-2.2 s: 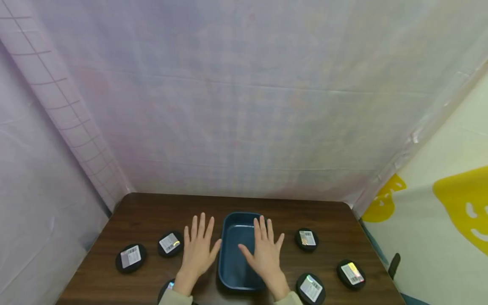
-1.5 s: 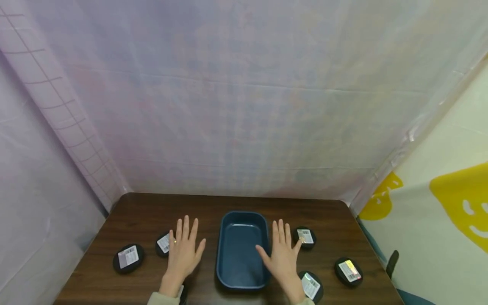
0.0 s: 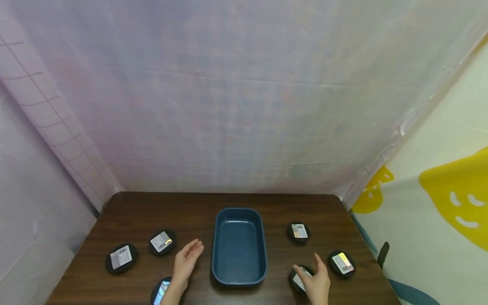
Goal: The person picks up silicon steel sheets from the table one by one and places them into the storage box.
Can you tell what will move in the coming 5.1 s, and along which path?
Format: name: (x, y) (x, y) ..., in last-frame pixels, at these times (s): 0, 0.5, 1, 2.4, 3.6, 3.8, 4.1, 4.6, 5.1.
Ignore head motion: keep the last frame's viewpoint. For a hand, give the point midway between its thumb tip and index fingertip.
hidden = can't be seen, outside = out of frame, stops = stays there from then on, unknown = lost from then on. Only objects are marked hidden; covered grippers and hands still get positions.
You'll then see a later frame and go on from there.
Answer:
black round silicon steel sheet with barcode label: (302, 280) (302, 280) (303, 278) (308, 262) (310, 247) (311, 242) (311, 240) (312, 236) (313, 234)
left hand: (199, 242) (208, 250) (210, 254) stops
right hand: (303, 259) (303, 274) (302, 280) (308, 263) (309, 247) (310, 244) (309, 242) (312, 236) (312, 234)

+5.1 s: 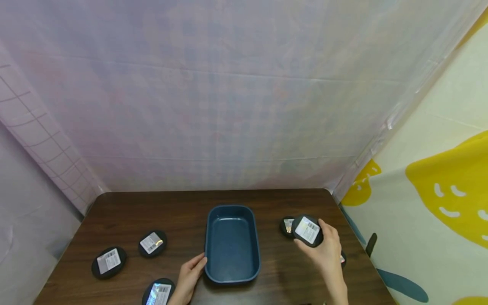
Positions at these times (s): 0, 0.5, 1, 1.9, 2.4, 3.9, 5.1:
black round silicon steel sheet with barcode label: (307, 230) (297, 231) (284, 230) (261, 228) (247, 231) (234, 235) (232, 247)
right hand: (305, 230) (295, 230) (283, 229) (260, 228) (246, 229) (233, 235) (230, 246)

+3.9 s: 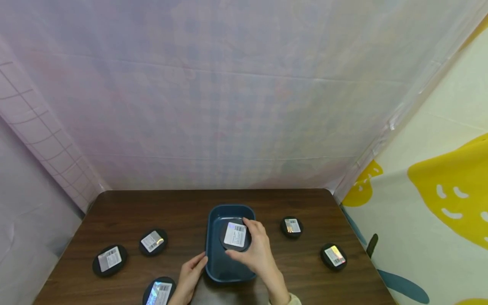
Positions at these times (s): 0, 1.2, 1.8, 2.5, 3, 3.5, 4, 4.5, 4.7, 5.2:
black round silicon steel sheet with barcode label: (236, 235) (233, 246) (231, 252) (230, 257) (227, 260) (228, 261) stops
right hand: (234, 234) (231, 245) (229, 252) (228, 257) (225, 261) (228, 262) (230, 263) (230, 263) (230, 262) (236, 242)

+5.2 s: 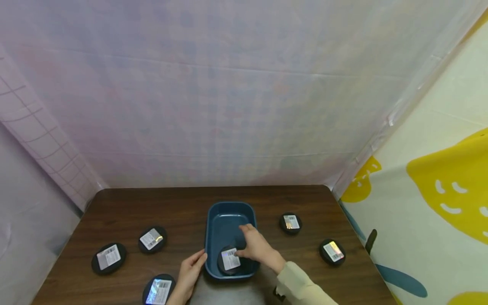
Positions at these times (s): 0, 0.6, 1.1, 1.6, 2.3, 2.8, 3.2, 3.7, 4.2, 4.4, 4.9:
black round silicon steel sheet with barcode label: (291, 223) (291, 223) (291, 223) (289, 222) (290, 222) (291, 221) (290, 221) (291, 221) (292, 218) (294, 214) (296, 208)
right hand: (236, 239) (250, 224) (268, 218) (285, 220) (289, 224) (289, 225) (289, 224) (289, 224) (290, 219) (293, 216) (295, 208)

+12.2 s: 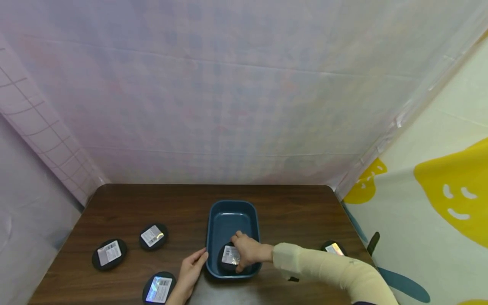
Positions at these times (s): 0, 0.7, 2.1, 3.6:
right hand: (233, 257) (233, 256) (280, 228) (339, 249)

